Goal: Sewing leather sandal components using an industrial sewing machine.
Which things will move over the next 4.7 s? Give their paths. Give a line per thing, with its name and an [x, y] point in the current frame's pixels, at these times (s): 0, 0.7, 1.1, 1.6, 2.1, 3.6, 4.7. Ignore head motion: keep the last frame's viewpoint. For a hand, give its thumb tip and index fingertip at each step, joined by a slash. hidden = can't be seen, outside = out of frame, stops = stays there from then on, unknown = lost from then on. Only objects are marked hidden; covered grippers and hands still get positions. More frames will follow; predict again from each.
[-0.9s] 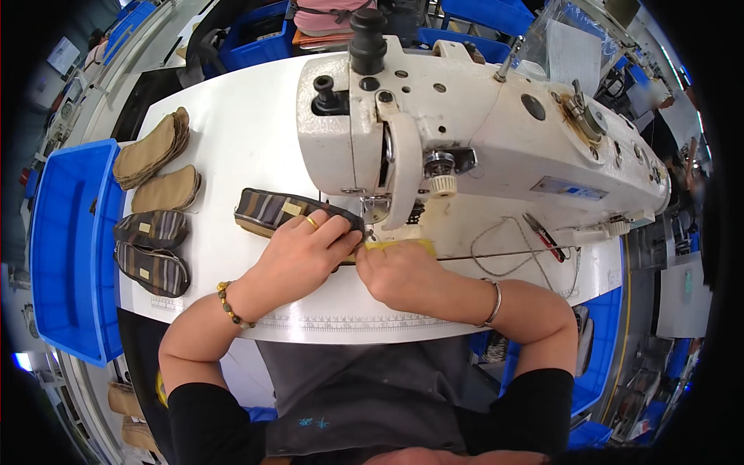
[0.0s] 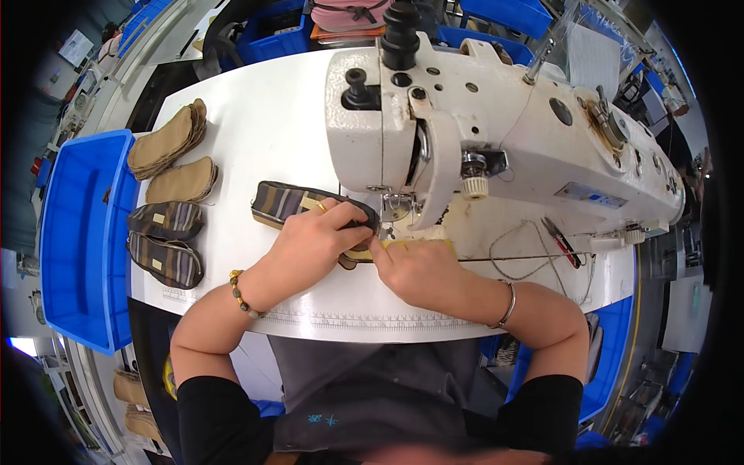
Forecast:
left hand: [347, 243]/[364, 234] [355, 247]/[374, 228] [354, 236]/[379, 212] [362, 234]/[380, 213] [361, 230]/[379, 209] [349, 228]/[357, 212] [358, 229]/[372, 215]
right hand: [388, 263]/[375, 242] [392, 269]/[378, 241] [394, 251]/[385, 226] [397, 254]/[396, 249] [395, 256]/[400, 253] [391, 259]/[395, 255] [394, 230]/[386, 221]

